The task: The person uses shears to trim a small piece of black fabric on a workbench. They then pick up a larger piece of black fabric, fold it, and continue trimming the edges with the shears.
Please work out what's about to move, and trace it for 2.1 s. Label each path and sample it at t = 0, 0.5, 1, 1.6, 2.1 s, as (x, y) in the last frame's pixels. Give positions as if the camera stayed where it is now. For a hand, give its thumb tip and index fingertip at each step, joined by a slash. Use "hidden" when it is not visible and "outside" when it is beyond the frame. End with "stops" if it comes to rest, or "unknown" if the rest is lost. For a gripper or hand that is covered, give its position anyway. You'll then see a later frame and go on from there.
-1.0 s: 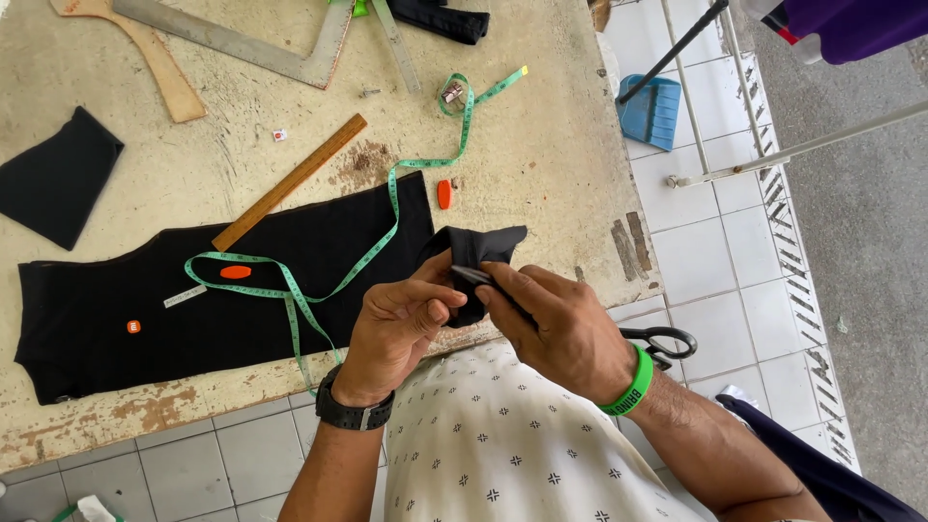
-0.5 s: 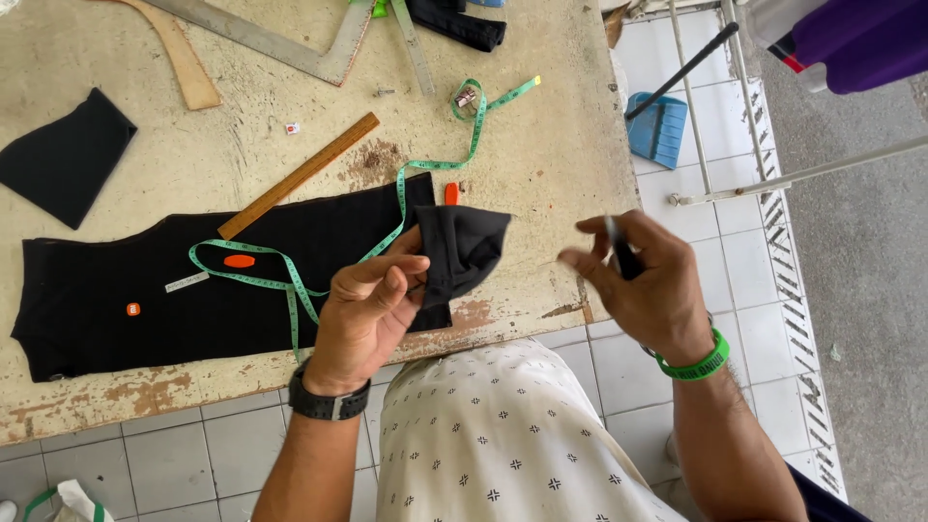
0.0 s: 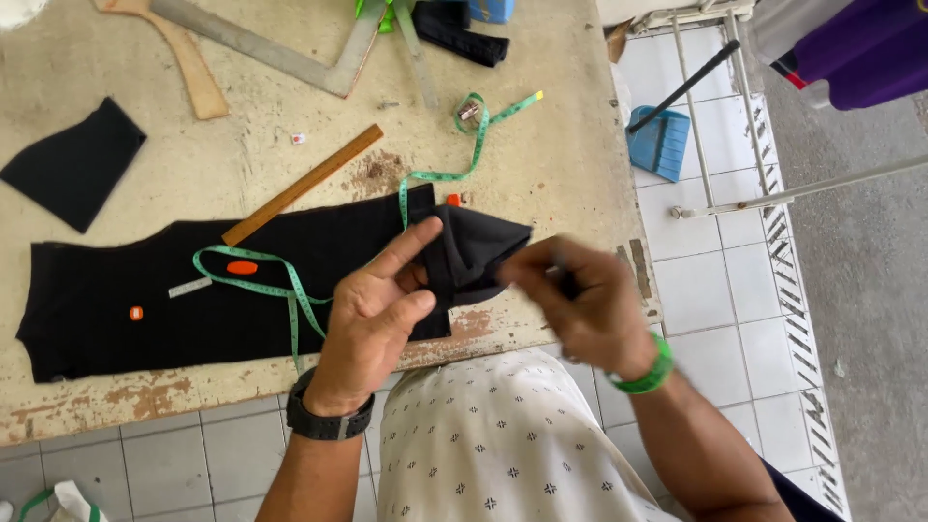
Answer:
small black fabric piece: (471, 255) (417, 265) (423, 270) (323, 234) (202, 262)
black-handled tailor's shears: (573, 294) (571, 288) (592, 284) (544, 256) (631, 206)
left hand: (438, 294)/(435, 220) (389, 315)/(393, 225) (366, 317)/(376, 225) (277, 299)/(267, 190) (144, 323)/(106, 227)
right hand: (509, 268)/(505, 261) (504, 269)/(495, 244) (520, 274)/(519, 272) (473, 261)/(485, 206) (568, 188)/(577, 182)

